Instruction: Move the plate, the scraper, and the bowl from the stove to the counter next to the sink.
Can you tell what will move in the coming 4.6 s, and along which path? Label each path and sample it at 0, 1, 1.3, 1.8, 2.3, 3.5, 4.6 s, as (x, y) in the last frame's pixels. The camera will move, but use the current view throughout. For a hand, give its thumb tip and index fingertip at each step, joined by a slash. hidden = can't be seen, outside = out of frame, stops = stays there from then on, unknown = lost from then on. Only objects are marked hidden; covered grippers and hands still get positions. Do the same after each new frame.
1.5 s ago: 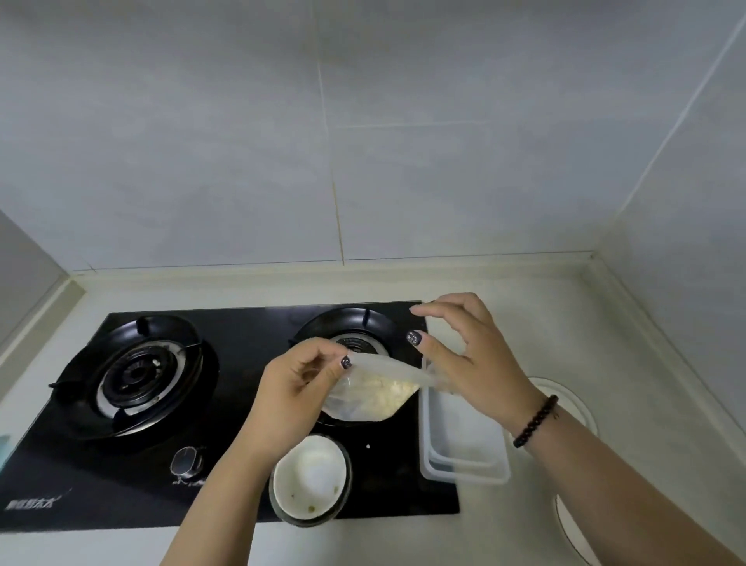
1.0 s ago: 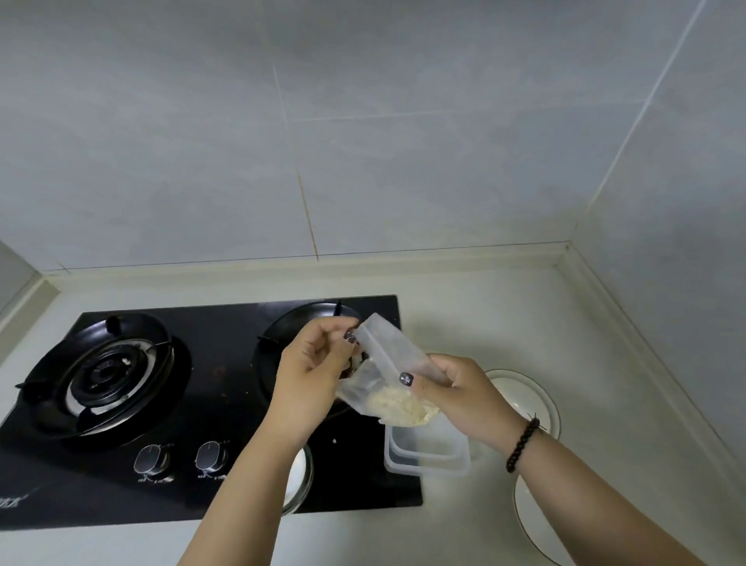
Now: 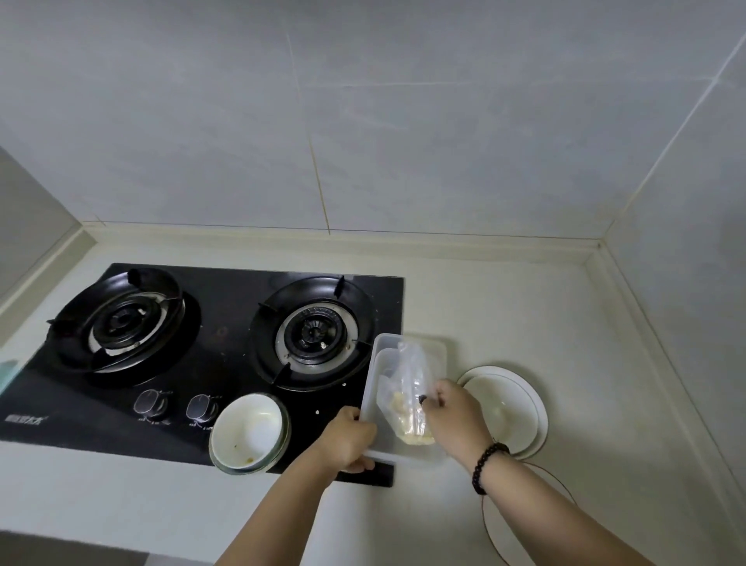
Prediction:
clear plastic bag with food scraps: (409, 394) outside outside hidden hidden hidden hidden
clear rectangular plastic container: (403, 397) outside hidden hidden hidden hidden hidden
left hand: (369, 434)/(373, 423) outside unknown
right hand: (427, 398)/(437, 408) outside outside unknown

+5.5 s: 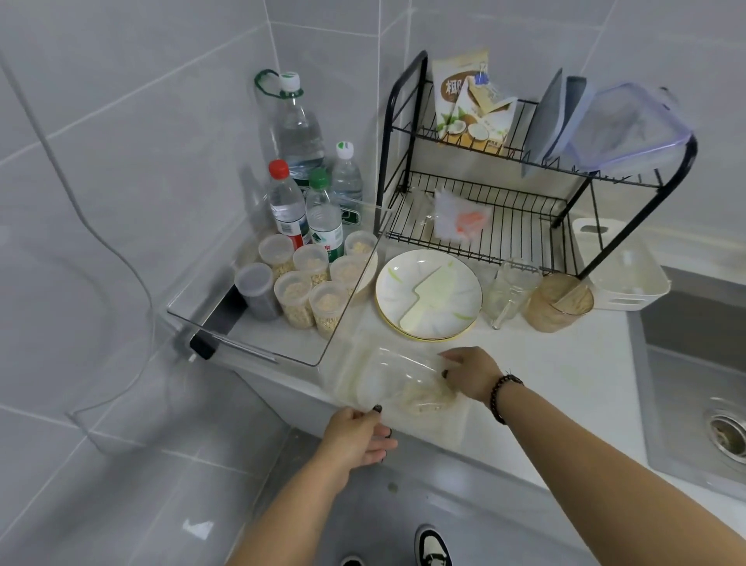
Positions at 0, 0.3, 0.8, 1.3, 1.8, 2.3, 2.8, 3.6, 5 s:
left hand: (378, 407)/(377, 420) (370, 398)/(374, 409) (392, 399)/(394, 408) (427, 411)/(427, 411) outside outside unknown
right hand: (449, 374)/(435, 358) (455, 380)/(460, 368) (465, 392)/(461, 377) (494, 445)/(484, 432) outside outside unknown

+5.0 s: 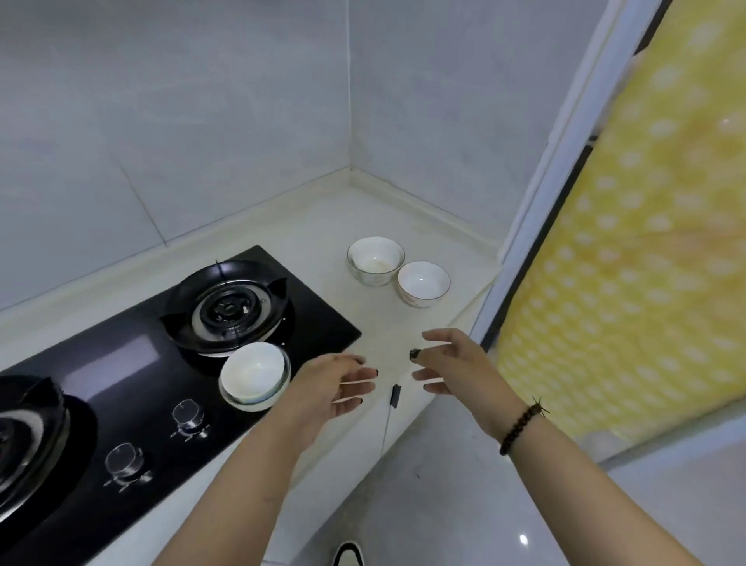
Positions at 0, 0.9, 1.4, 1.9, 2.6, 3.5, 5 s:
nested white bowls with green rim: (377, 259) (377, 253) (375, 258) (370, 252) (356, 272) outside hidden
white bowl with red rim: (423, 282) (423, 282) (423, 282) (423, 282) (412, 287) outside hidden
left hand: (357, 364)/(366, 361) (376, 263)/(377, 266) (378, 270)/(376, 271) (377, 269)/(370, 268) (369, 288)/(350, 291) outside unknown
right hand: (411, 351)/(419, 336) (424, 253)/(427, 239) (423, 248)/(419, 239) (415, 245)/(408, 236) (417, 263)/(403, 268) (231, 506)/(198, 555) unknown

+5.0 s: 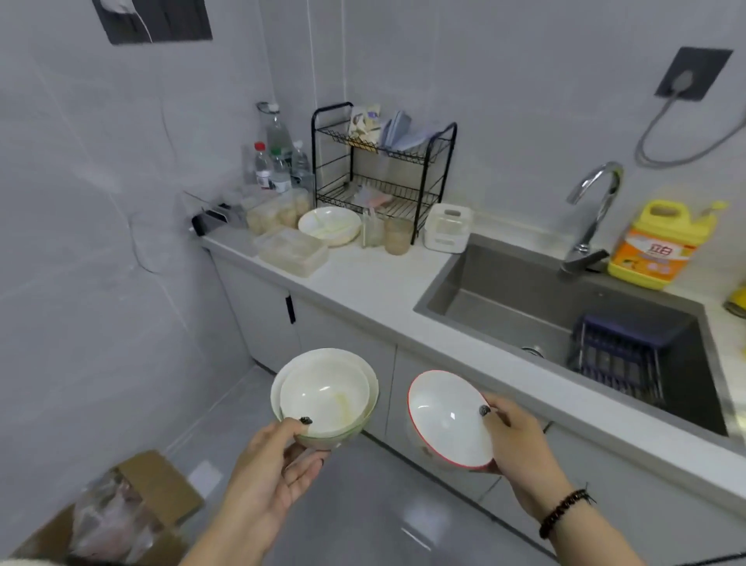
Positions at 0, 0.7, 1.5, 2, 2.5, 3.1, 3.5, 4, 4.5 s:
nested white bowls with green rim: (325, 396) (344, 270) (354, 255) stops
white bowl with red rim: (451, 420) (407, 275) (402, 267) (399, 261) stops
left hand: (310, 427)/(307, 419) (330, 283)/(328, 283) (343, 261)/(341, 263) (340, 264)/(341, 266) (342, 270)/(348, 271) (451, 353)/(470, 357) outside outside unknown
right hand: (488, 412)/(464, 403) (431, 269)/(421, 266) (420, 266)/(416, 261) (417, 260)/(418, 262) (408, 275)/(413, 272) (523, 448)/(531, 433) outside unknown

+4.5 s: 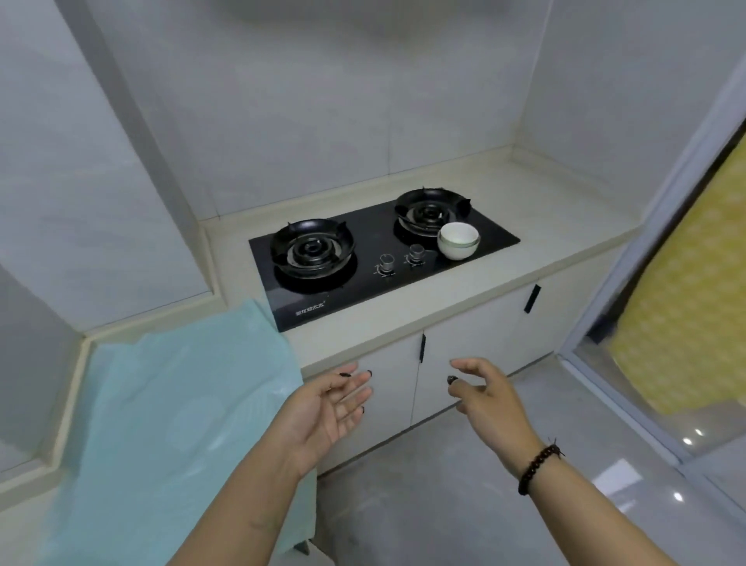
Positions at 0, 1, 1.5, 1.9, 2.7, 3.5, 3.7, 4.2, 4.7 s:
small nested bowls with dark rim: (458, 240) (458, 240) (459, 240) (458, 242) (435, 266) outside outside hidden hidden
left hand: (350, 380)/(361, 367) (457, 237)/(458, 235) (448, 235)/(438, 240) (452, 237)/(452, 239) (441, 263)/(432, 269) outside outside unknown
right hand: (452, 379)/(447, 362) (502, 236)/(500, 231) (474, 222)/(473, 225) (466, 227)/(462, 230) (436, 241)/(427, 250) outside outside unknown

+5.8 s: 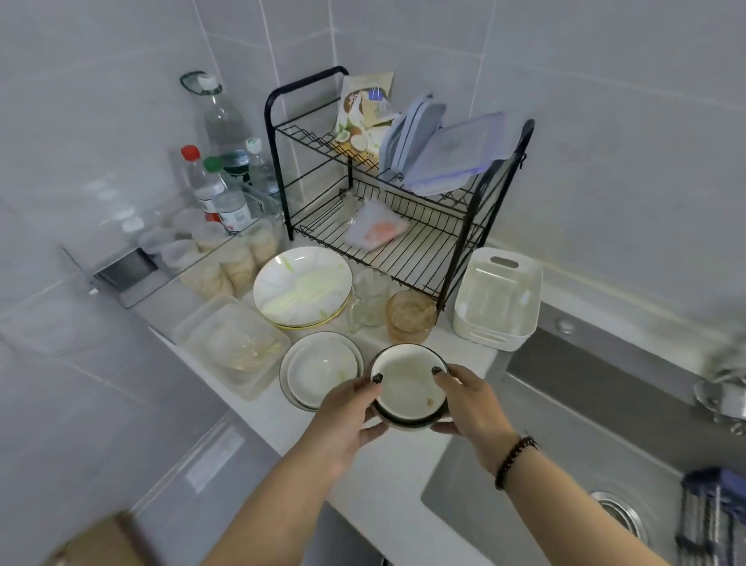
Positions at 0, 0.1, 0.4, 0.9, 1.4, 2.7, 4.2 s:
white bowl with red rim: (404, 419) (404, 419) (404, 419) (404, 419) (404, 419) (410, 444) (322, 399)
small nested bowls with dark rim: (409, 385) (409, 378) (407, 375) (404, 377) (408, 386) (411, 402) (320, 360)
left hand: (380, 387)/(388, 387) (380, 378)/(390, 379) (396, 375)/(392, 381) (386, 374)/(371, 365) (387, 384)/(377, 377) (388, 400)/(394, 391) (293, 360)/(296, 360)
right hand: (433, 370)/(427, 370) (432, 364)/(425, 362) (429, 370)/(422, 358) (435, 378)/(426, 363) (440, 381)/(436, 376) (437, 398)/(431, 386) (346, 351)/(337, 352)

